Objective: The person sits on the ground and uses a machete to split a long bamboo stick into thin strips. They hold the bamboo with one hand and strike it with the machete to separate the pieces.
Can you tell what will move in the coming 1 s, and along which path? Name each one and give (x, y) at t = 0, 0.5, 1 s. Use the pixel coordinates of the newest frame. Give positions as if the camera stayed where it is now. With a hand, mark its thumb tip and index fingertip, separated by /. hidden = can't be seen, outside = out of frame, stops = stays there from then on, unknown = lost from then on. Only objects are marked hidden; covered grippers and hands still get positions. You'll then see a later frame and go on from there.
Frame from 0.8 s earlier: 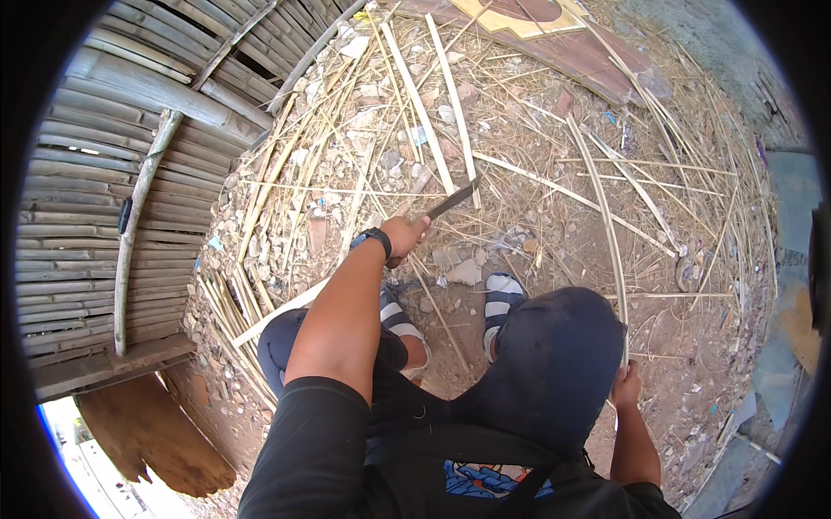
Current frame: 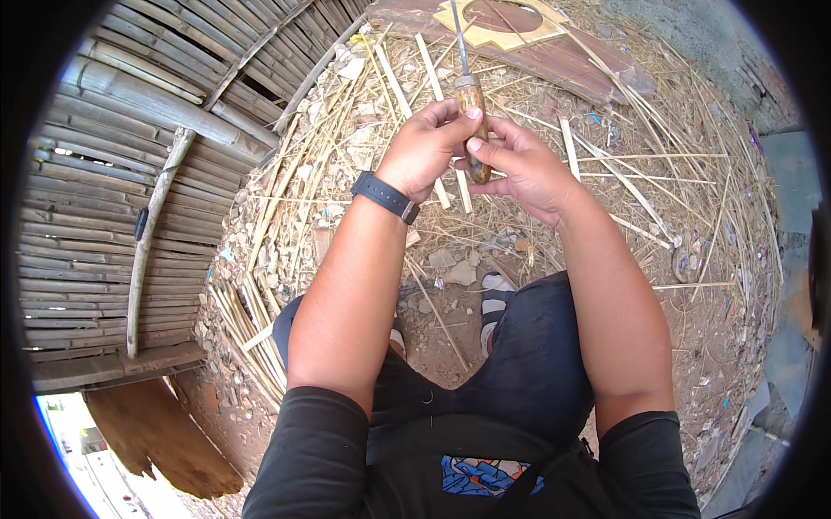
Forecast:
machete with wooden handle: (469, 88) (503, 104) (512, 102)
left hand: (478, 114)/(482, 119) (439, 198)/(436, 201) (453, 209)/(447, 210)
right hand: (472, 135)/(465, 129) (513, 118)/(516, 139) (527, 117)/(527, 143)

